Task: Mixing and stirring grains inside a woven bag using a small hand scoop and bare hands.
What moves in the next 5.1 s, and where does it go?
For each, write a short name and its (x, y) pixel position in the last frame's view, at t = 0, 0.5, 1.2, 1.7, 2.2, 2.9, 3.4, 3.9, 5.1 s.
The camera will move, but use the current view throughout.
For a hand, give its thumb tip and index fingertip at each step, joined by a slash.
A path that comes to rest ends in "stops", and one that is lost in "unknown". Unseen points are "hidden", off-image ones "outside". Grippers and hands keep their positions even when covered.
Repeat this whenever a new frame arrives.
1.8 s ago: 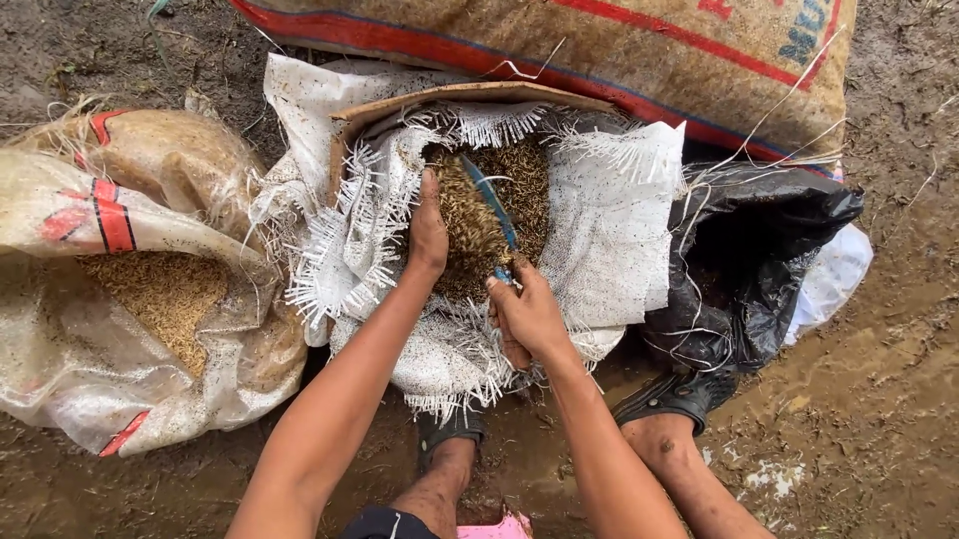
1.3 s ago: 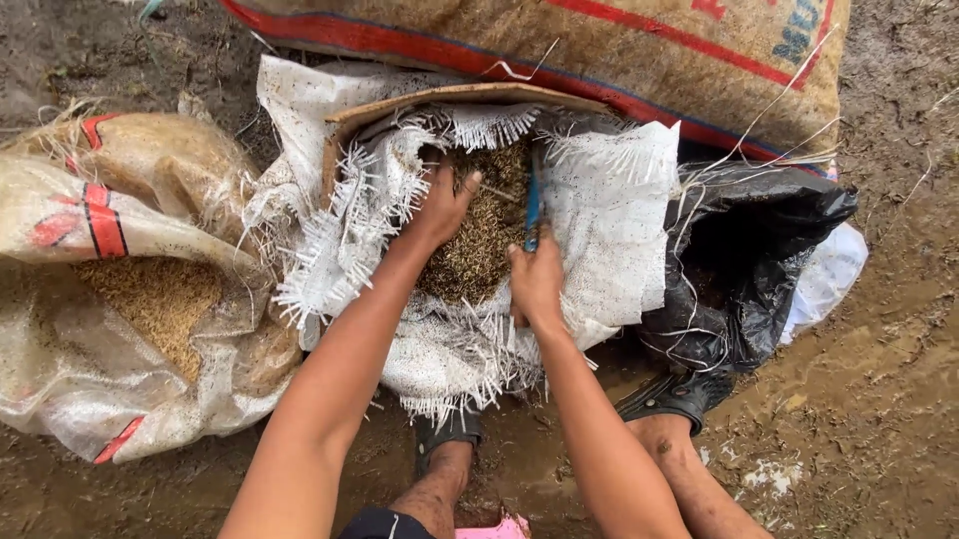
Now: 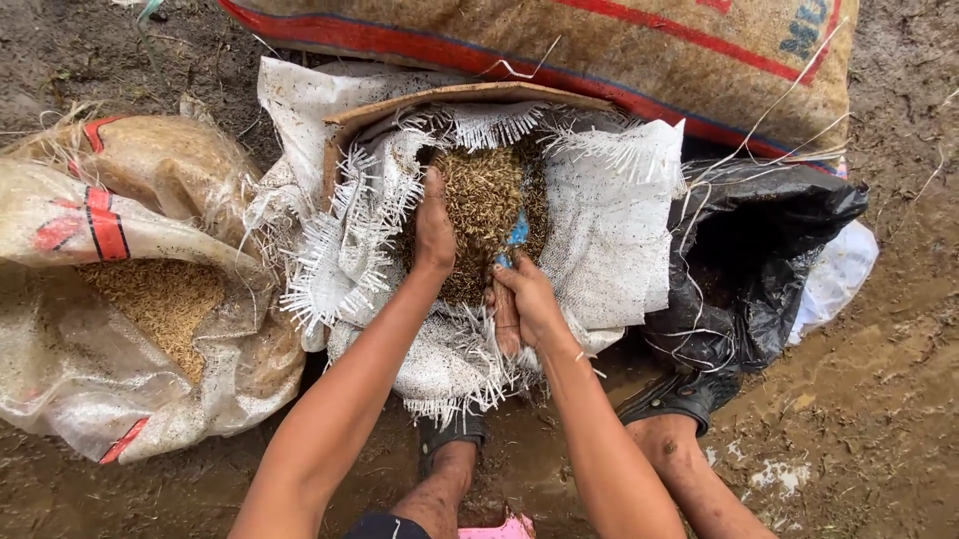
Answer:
blue hand trowel with wooden handle: (514, 244) (509, 248) (557, 234) (559, 233) (545, 240) (509, 210) (494, 196) (463, 166) (407, 235)
dark grain and soil mixture: (482, 213) (479, 218) (474, 237) (474, 237) (474, 237) (474, 237) (441, 225) (434, 228) (464, 215)
small twig: hidden hidden (444, 222) (447, 170) (312, 53) hidden hidden hidden hidden
left hand: (425, 174)/(434, 166) (419, 183)/(435, 169) (426, 201)/(450, 210) (458, 187)/(478, 186) (309, 80)/(326, 71) (436, 180)/(417, 169) (407, 134)/(383, 113) (358, 96)/(380, 97) (364, 106)/(385, 114)
right hand: (501, 273)/(503, 259) (492, 284)/(499, 272) (544, 288)/(544, 270) (543, 274)/(554, 254) (530, 278)/(548, 261) (521, 253)/(528, 229) (524, 230)/(522, 205) (506, 198)/(493, 170) (400, 260)/(413, 245)

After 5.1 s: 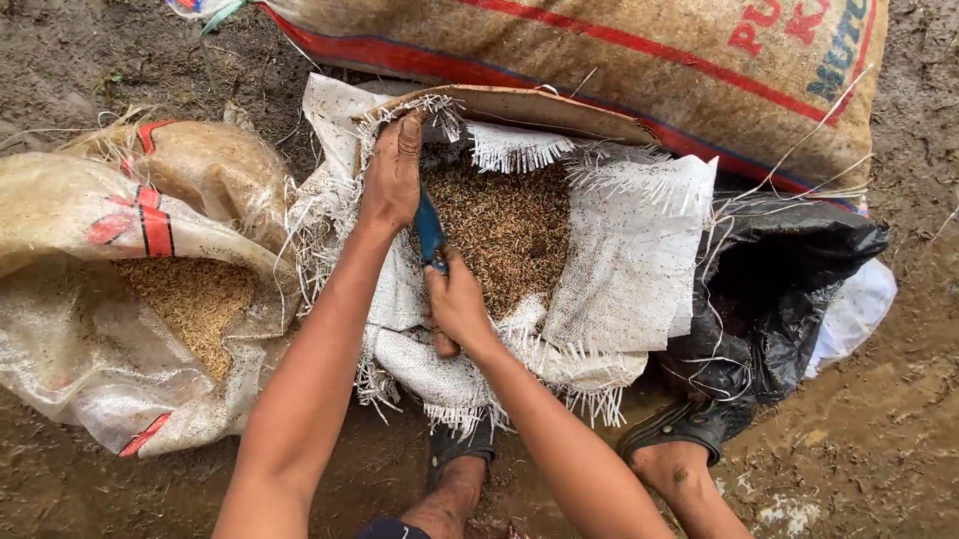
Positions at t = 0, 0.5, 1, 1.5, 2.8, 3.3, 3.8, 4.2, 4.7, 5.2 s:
blue hand trowel with wooden handle: (433, 249) (458, 249) (466, 291) (493, 300) (526, 360) (545, 386) (596, 299) (551, 273) (596, 263) (625, 217)
frayed white woven bag: (501, 273) (498, 273) (501, 273) (503, 271) (501, 280) (482, 270) (491, 319) (495, 298) (512, 303) (503, 286)
left hand: (408, 124)/(421, 131) (408, 128)/(418, 122) (411, 128)/(417, 116) (412, 130)/(413, 122) (471, 212)/(474, 180) (470, 347)/(486, 332) (520, 432)/(538, 418) (538, 449)/(545, 446) (534, 420)/(526, 386) (608, 393)/(610, 383)
right hand: (426, 273)/(437, 258) (457, 279)/(468, 261) (483, 325)/(485, 298) (526, 330)/(522, 314) (574, 380)/(557, 357) (620, 423)/(592, 381) (606, 362)/(615, 303) (569, 310)/(575, 273) (602, 298)/(618, 267) (618, 249)/(620, 231)

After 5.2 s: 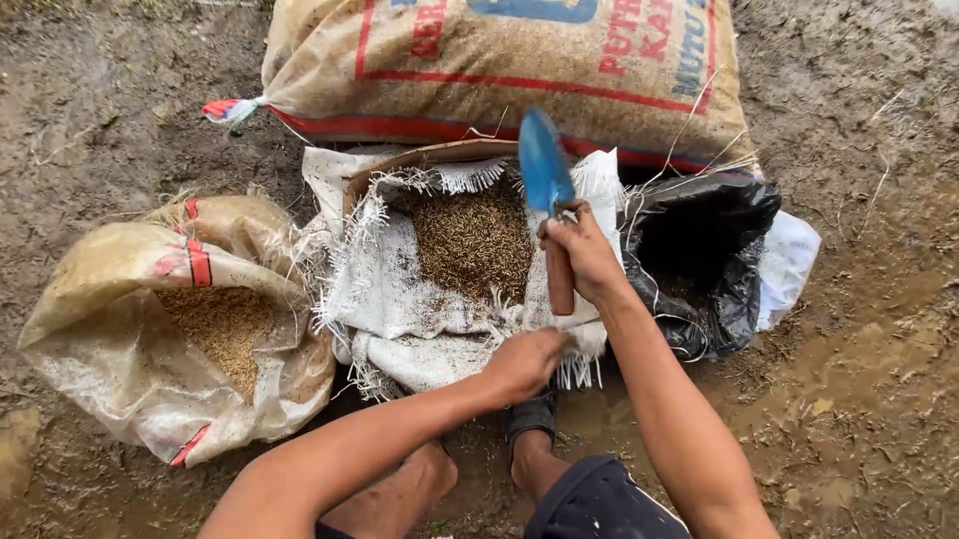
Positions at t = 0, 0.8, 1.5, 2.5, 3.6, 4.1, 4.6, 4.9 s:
blue hand trowel with wooden handle: (551, 195) (542, 243) (542, 234) (539, 237) (513, 255) (528, 238) (524, 229) (507, 221)
left hand: (568, 350)/(574, 346) (474, 218)/(439, 189) (513, 288)/(536, 280) (462, 211)/(421, 188) (427, 206)/(425, 211) (429, 208)/(424, 197) (456, 183)/(457, 203) (443, 140)/(448, 168)
right hand: (550, 221)/(552, 208) (533, 271)/(549, 261) (538, 260)/(544, 267) (541, 262)/(543, 260) (509, 273)/(507, 264) (521, 263)/(528, 248) (518, 250)/(526, 239) (509, 248)/(514, 237)

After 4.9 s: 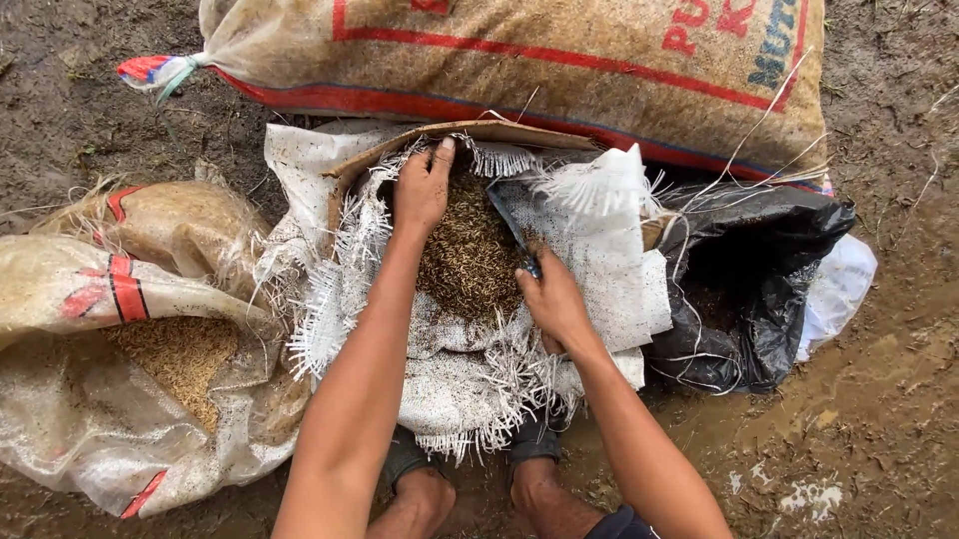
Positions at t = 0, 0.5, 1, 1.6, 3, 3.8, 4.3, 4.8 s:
blue hand trowel with wooden handle: (521, 243) (527, 250) (525, 243) (548, 263) (554, 257) (569, 254) (550, 255) (520, 273)
dark grain and soil mixture: (469, 255) (475, 265) (475, 265) (484, 253) (467, 239) (474, 231) (484, 230) (492, 232)
left hand: (450, 146)/(453, 176) (493, 194)/(495, 197) (519, 152)/(535, 159) (464, 198)/(445, 209) (489, 284)/(521, 248) (504, 300)/(526, 284) (446, 239)/(434, 223) (455, 219)/(444, 208)
right hand: (524, 276)/(528, 259) (532, 282)/(540, 266) (524, 274)/(528, 255) (547, 297)/(556, 279) (562, 290)/(572, 270) (569, 286)/(574, 272) (547, 289)/(554, 277) (513, 286)/(511, 275)

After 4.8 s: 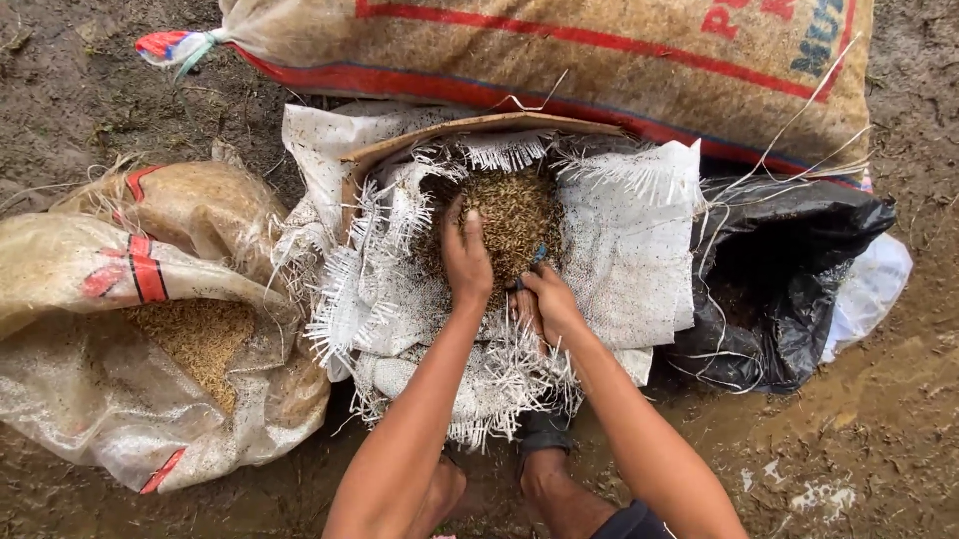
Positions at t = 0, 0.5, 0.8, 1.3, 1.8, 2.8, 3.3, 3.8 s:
blue hand trowel with wooden handle: (535, 264) (531, 291) (553, 249) (540, 251) (525, 250) (557, 241) stops
dark grain and soil mixture: (509, 222) (499, 228) (496, 236) (503, 234) (497, 235) (500, 247) stops
left hand: (472, 208)/(460, 196) (441, 217)/(441, 198) (448, 211)/(460, 247) (472, 196)/(466, 194) (434, 205)/(446, 227) (464, 166)/(448, 182) (454, 190)/(447, 197) (470, 189)/(447, 201)
right hand: (527, 277)/(526, 266) (522, 290)/(521, 279) (548, 285)/(551, 267) (533, 275)/(535, 264) (524, 283)/(523, 270) (549, 262)/(556, 251) (549, 274)/(560, 251) (558, 271)/(567, 252)

